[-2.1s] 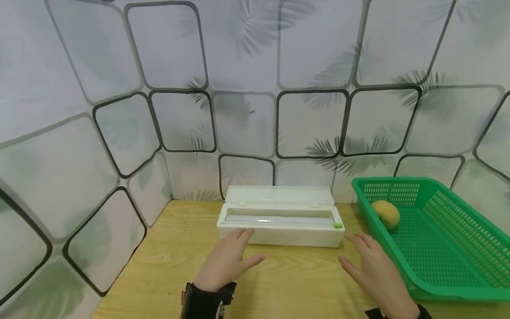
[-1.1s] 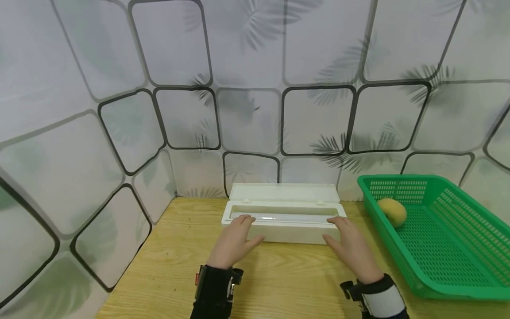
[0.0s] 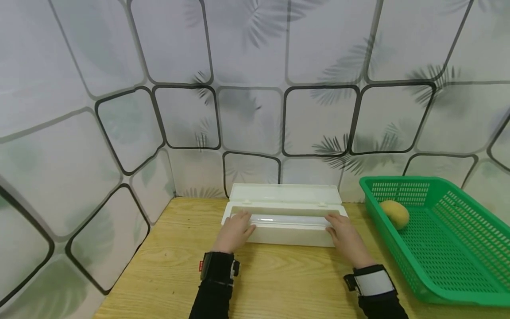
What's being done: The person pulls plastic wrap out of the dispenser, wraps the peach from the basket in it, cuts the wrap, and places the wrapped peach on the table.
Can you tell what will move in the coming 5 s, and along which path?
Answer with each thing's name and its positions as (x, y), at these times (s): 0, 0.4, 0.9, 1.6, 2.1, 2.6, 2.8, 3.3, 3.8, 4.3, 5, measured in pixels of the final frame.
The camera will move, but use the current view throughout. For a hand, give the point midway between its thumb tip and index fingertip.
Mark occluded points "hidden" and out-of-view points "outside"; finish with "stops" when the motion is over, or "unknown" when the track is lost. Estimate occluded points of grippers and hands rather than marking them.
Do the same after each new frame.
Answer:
left hand: (253, 220) (250, 227) (251, 225) (250, 221) (248, 218) (248, 217) (248, 216) (248, 215) (245, 214) (243, 216) (241, 214)

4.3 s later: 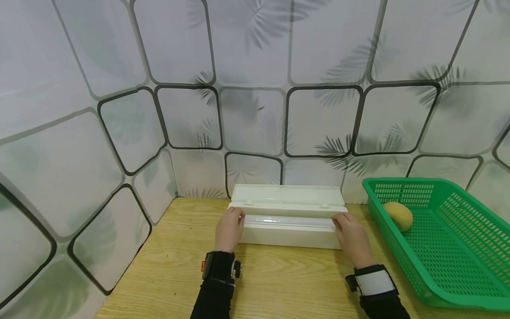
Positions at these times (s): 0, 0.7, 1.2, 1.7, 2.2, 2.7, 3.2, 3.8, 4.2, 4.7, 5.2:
left hand: (245, 217) (243, 215) (242, 214) (241, 212) (240, 211) (240, 210) (240, 210) stops
right hand: (332, 221) (334, 220) (336, 219) (337, 218) (339, 217) (340, 216) (340, 215) (342, 214) (343, 213) (345, 211) (346, 210)

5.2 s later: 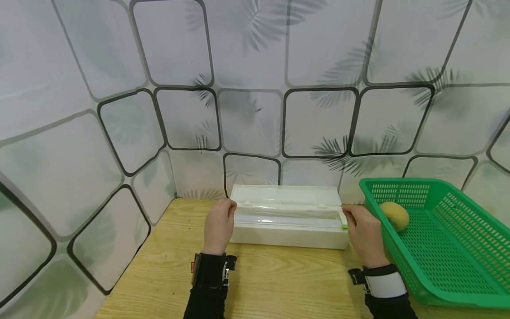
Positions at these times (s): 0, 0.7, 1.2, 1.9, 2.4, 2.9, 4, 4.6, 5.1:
right hand: (343, 210) (345, 208) (346, 208) (349, 207) (350, 207) (352, 207) (355, 206) (358, 205) (360, 205)

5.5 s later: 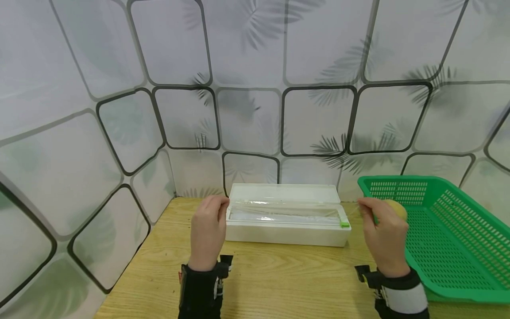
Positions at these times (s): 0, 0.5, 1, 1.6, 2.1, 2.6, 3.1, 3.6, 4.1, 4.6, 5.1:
left hand: (229, 203) (228, 203) (227, 204) (225, 205) (224, 206) (224, 209) (223, 211) (220, 211) (218, 212) (215, 214) (213, 216)
right hand: (359, 203) (362, 202) (364, 202) (365, 202) (367, 203) (370, 202) (373, 202) (376, 204) (380, 204) (384, 209) (387, 206)

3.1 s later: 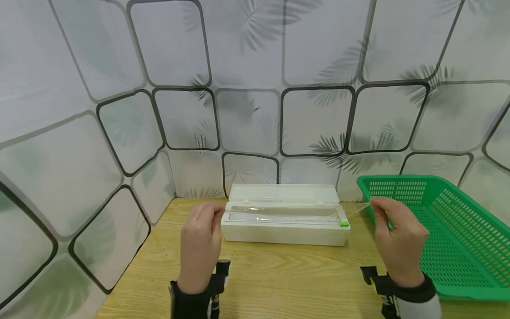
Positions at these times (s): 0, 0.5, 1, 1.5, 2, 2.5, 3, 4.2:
clear plastic wrap: (291, 213) (290, 214) (290, 214) (291, 216) (291, 218) (291, 219) (291, 220) (295, 237)
left hand: (223, 211) (220, 210) (218, 212) (215, 214) (213, 216) (211, 218) (209, 219) (208, 254)
right hand: (372, 201) (374, 203) (378, 203) (382, 208) (385, 205) (387, 208) (392, 209) (401, 248)

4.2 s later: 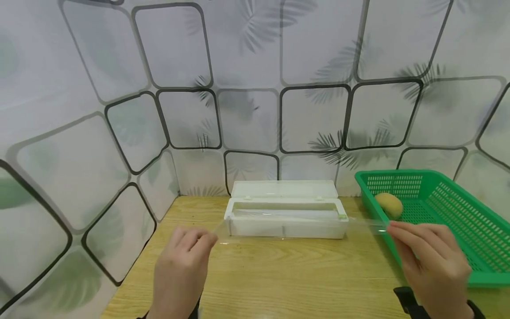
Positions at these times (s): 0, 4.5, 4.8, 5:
clear plastic wrap: (293, 225) (291, 276) stops
left hand: (213, 243) outside (241, 315) (245, 303)

